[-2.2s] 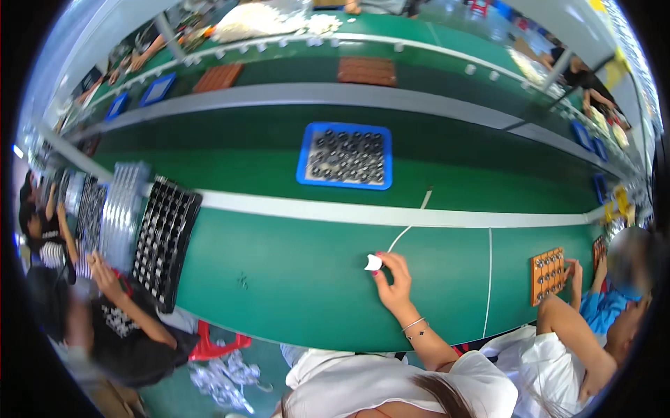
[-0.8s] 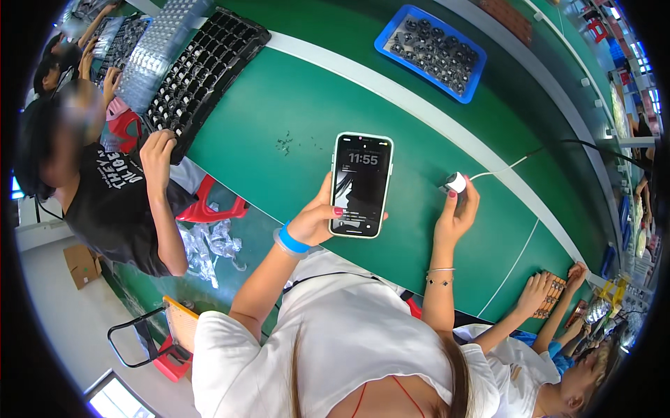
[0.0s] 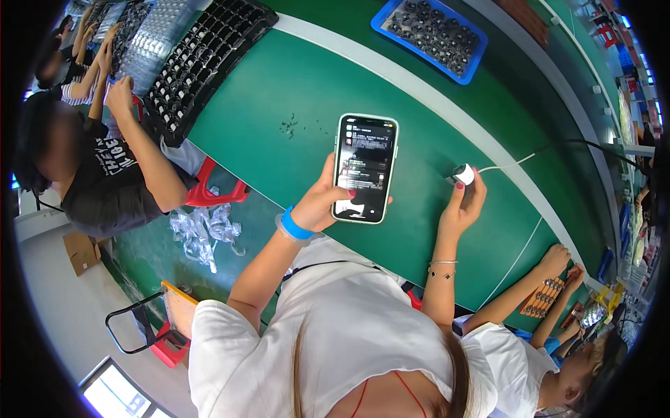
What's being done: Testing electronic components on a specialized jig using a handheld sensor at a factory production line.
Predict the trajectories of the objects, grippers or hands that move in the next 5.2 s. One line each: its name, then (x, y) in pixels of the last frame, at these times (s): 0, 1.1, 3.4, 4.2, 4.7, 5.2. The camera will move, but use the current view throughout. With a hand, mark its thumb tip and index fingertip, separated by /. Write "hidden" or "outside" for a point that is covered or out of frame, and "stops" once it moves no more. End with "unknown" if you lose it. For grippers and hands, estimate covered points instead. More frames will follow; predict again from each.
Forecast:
left hand: (355, 194)/(358, 141) (357, 203)/(359, 151) (353, 181)/(357, 151) (351, 174)/(359, 146) stops

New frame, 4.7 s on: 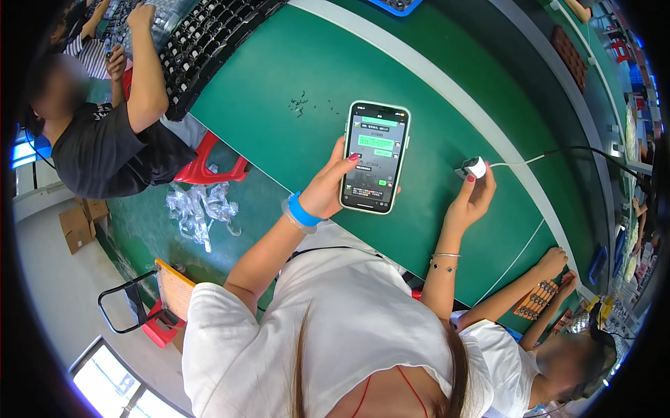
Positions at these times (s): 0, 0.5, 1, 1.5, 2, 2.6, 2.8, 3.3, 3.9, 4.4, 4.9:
white corded handheld sensor: (473, 168) (468, 171) (463, 173) (465, 172) (459, 170) (460, 176) (458, 176) (464, 176) (475, 162) (499, 258) (481, 272)
smartphone in a pale green case: (375, 158) (376, 159) (286, 176) hidden hidden hidden hidden hidden hidden hidden hidden
orange jig with round components: (536, 299) (536, 299) (536, 299) (536, 299) (536, 299) (536, 299) (536, 299) (536, 299) (536, 299) (478, 207) (444, 192)
left hand: (357, 157)/(366, 130) (358, 158)/(368, 132) (240, 191)/(299, 146) (209, 186)/(230, 172) (236, 202)/(253, 190) (258, 235)/(270, 227) (264, 238)/(274, 231) (276, 240)/(280, 234) (425, 156)/(431, 151) (513, 182)/(522, 180) (432, 169)/(433, 166)

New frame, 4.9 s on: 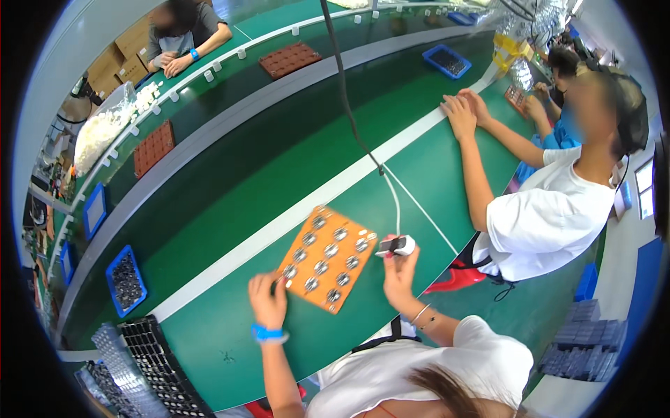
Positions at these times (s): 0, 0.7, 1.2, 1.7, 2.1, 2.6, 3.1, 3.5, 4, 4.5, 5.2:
white corded handheld sensor: (397, 246) (244, 249) (336, 251) (302, 199) (272, 220) (306, 211) (263, 288) (237, 267) (250, 270) (275, 247) (276, 248)
orange jig with round components: (327, 258) (295, 294) (303, 291) (284, 240) (279, 259) (307, 274) (305, 304) (271, 294) stops
left hand: (280, 279)/(277, 278) (322, 347)/(321, 336) (250, 278)/(252, 264) (220, 247)/(220, 224) (227, 280)/(219, 269) (271, 279)/(267, 272) (263, 298)/(253, 288) (223, 295)/(203, 270) (240, 287)/(216, 258) (254, 279)/(235, 251) (263, 269)/(241, 240)
right hand: (382, 253)/(395, 236) (250, 259)/(242, 239) (328, 259)/(337, 240) (295, 208)/(309, 185) (270, 226)/(271, 207) (304, 224)/(301, 206) (274, 287)/(256, 270) (241, 280)/(229, 258) (257, 276)/(238, 258) (274, 259)/(266, 236) (274, 260)/(268, 238)

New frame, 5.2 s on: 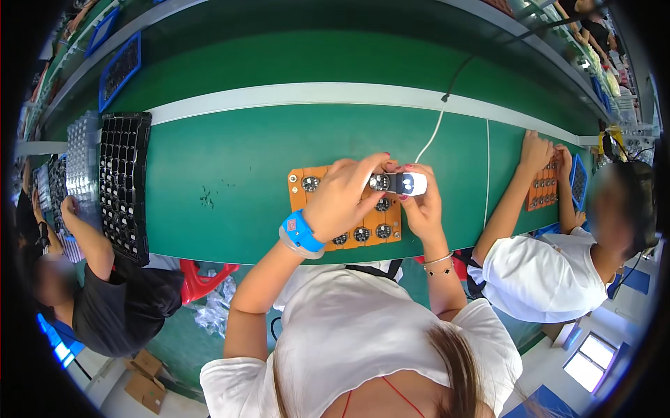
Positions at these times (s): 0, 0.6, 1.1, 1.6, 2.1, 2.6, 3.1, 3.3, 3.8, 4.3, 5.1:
white corded handheld sensor: (407, 184) (427, 182) (416, 177) (428, 189) (403, 196) (396, 211) (400, 205) (390, 208) (375, 211) (380, 207) (381, 208)
left hand: (381, 196)/(386, 159) (381, 183)/(393, 154) (392, 184)/(406, 149) (379, 199)/(380, 181) (369, 207)/(368, 194) (349, 215)/(351, 203) (341, 219)/(339, 204) (337, 221)/(334, 202) (350, 220)/(350, 202) (353, 219)/(349, 195) (356, 219)/(348, 194)
right hand: (397, 194)/(403, 168) (420, 189)/(428, 162) (410, 184)/(415, 158) (425, 195)/(430, 175) (400, 205)/(404, 186) (394, 216)/(396, 196) (391, 216)/(399, 194) (384, 216)/(389, 194) (372, 218)/(372, 196) (375, 217)/(376, 195) (375, 217)/(377, 194)

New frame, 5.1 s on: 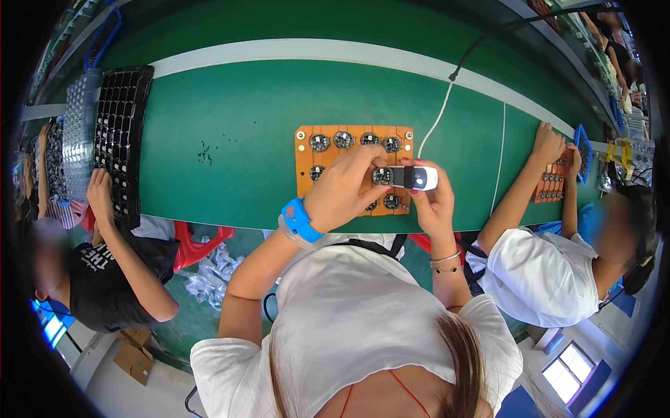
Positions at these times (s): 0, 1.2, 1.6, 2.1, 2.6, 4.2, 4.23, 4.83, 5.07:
white corded handheld sensor: (417, 178) (406, 188) (426, 181) (378, 198) (396, 216) (407, 222) (408, 221) (444, 207) (448, 203)
left hand: (387, 188)/(382, 156) (376, 196)/(377, 173) (357, 195)/(359, 170) (354, 204)/(351, 177) (329, 218)/(322, 194) (358, 226)/(364, 206) (361, 225)/(367, 205) (387, 210)/(396, 193) (407, 204)/(417, 189)
right hand: (408, 187)/(413, 161) (407, 196)/(407, 173) (418, 192)/(426, 165) (378, 201)/(378, 178) (390, 221)/(397, 200) (402, 229)/(407, 210) (403, 228)/(408, 209) (437, 215)/(443, 194) (443, 212)/(449, 191)

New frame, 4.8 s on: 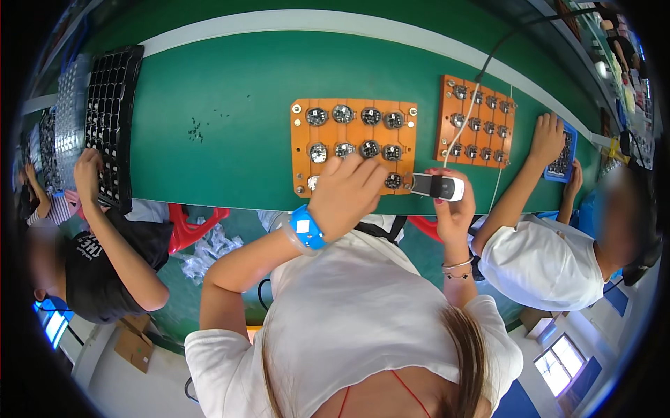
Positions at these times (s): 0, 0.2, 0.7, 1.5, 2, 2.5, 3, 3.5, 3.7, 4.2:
white corded handheld sensor: (440, 187) (444, 183) (473, 169) (561, 155) (547, 134) (500, 83) (489, 109) (367, 118) (337, 132) (385, 125)
orange jig with round components: (354, 147) (354, 147) (357, 143) (359, 43) outside outside stops
orange jig with round components: (475, 123) (475, 123) (475, 123) (502, 134) (476, 129) (422, 137) (406, 162) (339, 168) stops
left hand: (374, 189)/(384, 169) (398, 183)/(409, 166) (404, 187)/(420, 159) (400, 89)/(404, 4) outside (375, 98)/(393, 86) (326, 216)/(338, 202) (294, 152)/(290, 119) (308, 155)/(299, 106) (316, 148)/(316, 96)
right hand: (431, 196)/(438, 172) (438, 193)/(445, 170) (472, 178)/(480, 159) (559, 156)/(569, 163) (545, 131)/(550, 123) (498, 90)/(505, 67) (479, 119)/(490, 100) (369, 133)/(365, 95) (348, 148)/(334, 109) (370, 138)/(378, 107)

